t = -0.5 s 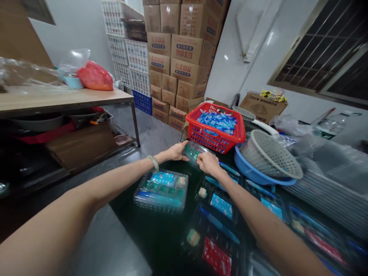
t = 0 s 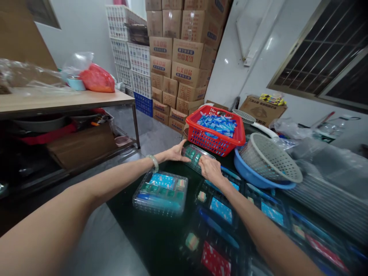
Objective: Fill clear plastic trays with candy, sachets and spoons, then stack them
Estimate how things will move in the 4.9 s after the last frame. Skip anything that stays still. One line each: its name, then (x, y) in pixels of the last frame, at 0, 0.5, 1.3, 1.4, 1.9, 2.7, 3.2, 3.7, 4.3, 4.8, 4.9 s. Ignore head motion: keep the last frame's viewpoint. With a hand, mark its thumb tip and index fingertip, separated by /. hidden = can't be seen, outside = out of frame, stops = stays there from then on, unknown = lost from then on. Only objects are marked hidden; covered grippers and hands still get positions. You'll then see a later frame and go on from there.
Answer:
clear plastic lid with green candies: (197, 156) (196, 157) (203, 154) (201, 165) (190, 224) (187, 212) (245, 223) (245, 226) (234, 247) (222, 248) (222, 248)
left hand: (191, 162)/(188, 141) (192, 153)/(190, 152) (194, 160)/(195, 143) (189, 174)/(194, 151) (144, 253)/(185, 185) (169, 203)/(204, 180) outside/(262, 208) outside/(251, 195) (219, 223)/(232, 221) (219, 243)/(214, 207) (225, 270)/(224, 221)
right hand: (201, 163)/(200, 164) (204, 161)/(203, 162) (215, 166)/(213, 168) (211, 190)/(209, 193) outside outside/(258, 270) outside outside/(283, 268) outside (255, 242)/(250, 234) (251, 237)/(247, 231)

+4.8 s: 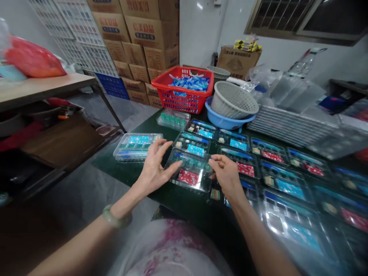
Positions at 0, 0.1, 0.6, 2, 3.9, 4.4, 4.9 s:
clear plastic tray with red sachet: (187, 173) (187, 173) (187, 173) (137, 145) stops
clear plastic lid with green candies: (189, 169) (190, 170) (190, 170) (136, 141) stops
clear plastic lid with green candies: (174, 119) (174, 119) (174, 119) (174, 119) (169, 114) (170, 117) (184, 110)
left hand: (181, 163)/(176, 143) (188, 176)/(186, 151) (185, 192)/(192, 166) (141, 145)/(150, 122) unknown
right hand: (211, 158)/(211, 157) (210, 157)/(210, 157) (207, 166)/(205, 166) (183, 135)/(181, 135) (177, 106)/(176, 108) (186, 135)/(186, 140) (205, 125)/(204, 131)

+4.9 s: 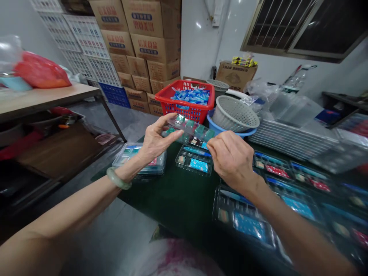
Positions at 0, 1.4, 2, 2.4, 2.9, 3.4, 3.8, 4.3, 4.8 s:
clear plastic tray with blue sachet: (195, 161) (195, 161) (195, 161) (195, 171) (188, 180) stops
clear plastic lid with green candies: (191, 130) (197, 156) (196, 160) (195, 168) (188, 177) stops
clear plastic lid with green candies: hidden (180, 130) (180, 130) (180, 130) (180, 130) (175, 130) (173, 131) (171, 124) (203, 133)
left hand: (183, 133)/(177, 115) (186, 147)/(181, 149) (195, 161)/(193, 147) (196, 185)/(206, 157) (182, 143)/(183, 136) (167, 139)/(160, 141) (165, 136)/(160, 139) (165, 124)/(165, 116) (196, 132)/(189, 136)
right hand: (212, 145)/(210, 150) (208, 147)/(208, 148) (208, 154)/(208, 154) (207, 159)/(205, 159) (193, 145)/(191, 146) (177, 139)/(176, 141) (172, 136)/(172, 137) (179, 129)/(180, 130) (218, 133)/(217, 128)

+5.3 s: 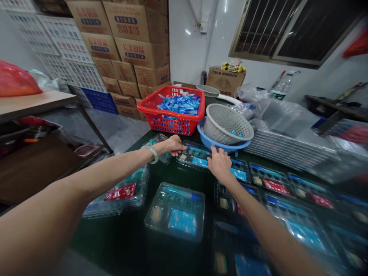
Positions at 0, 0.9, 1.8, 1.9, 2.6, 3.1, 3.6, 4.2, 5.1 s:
clear plastic tray with blue sachet: (195, 158) (199, 158) (196, 171) (190, 190) (184, 215) stops
clear plastic lid with green candies: (196, 155) (200, 156) (196, 169) (192, 188) (174, 175) (90, 167) (93, 171) (101, 175) (103, 177)
left hand: (188, 148)/(182, 152) (196, 172)/(205, 144) (188, 181)/(211, 151) (181, 203)/(209, 166) (169, 214)/(175, 159) (83, 173)/(117, 152) (76, 168)/(121, 152) (80, 164)/(127, 151) (75, 166)/(129, 152)
right hand: (211, 157)/(212, 148) (219, 161)/(216, 158) (227, 158)/(223, 151) (228, 162)/(224, 154) (196, 159)/(192, 155) (169, 155)/(166, 153) (171, 155)/(169, 156) (170, 154)/(170, 154) (168, 148)/(171, 148)

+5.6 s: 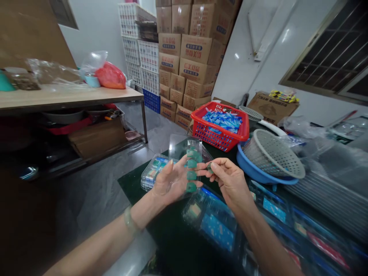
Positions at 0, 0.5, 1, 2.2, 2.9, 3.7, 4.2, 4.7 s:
clear plastic lid with green candies: (185, 163) (203, 187) (204, 194) (250, 209) (227, 222) (215, 209) stops
small green candy: (208, 164) (217, 161) (215, 165) hidden hidden hidden hidden hidden
left hand: (173, 160)/(196, 154) (202, 194)/(210, 168) (204, 191)/(210, 168) (232, 243)/(240, 179) (207, 255)/(233, 210) (184, 148)/(184, 148) (193, 155)/(190, 150) (196, 155)/(192, 145)
right hand: (212, 164)/(212, 164) (220, 164)/(218, 155) (221, 170)/(216, 162) (273, 193)/(269, 177) (256, 240)/(248, 231) (197, 167)/(196, 168) (202, 165)/(202, 165) (205, 160)/(204, 163)

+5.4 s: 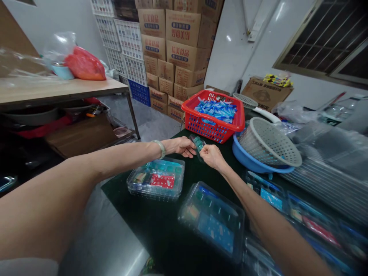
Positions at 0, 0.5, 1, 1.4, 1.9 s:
clear plastic lid with green candies: (199, 147) (201, 151) (203, 145) (205, 168) (211, 188)
left hand: (197, 148)/(197, 152) (200, 153)/(198, 154) (200, 141)/(198, 142) (190, 178)/(198, 151) (186, 174)/(217, 163)
right hand: (202, 153)/(200, 155) (205, 155)/(204, 158) (214, 155)/(214, 158) (214, 206)/(213, 218) (249, 257)/(246, 246)

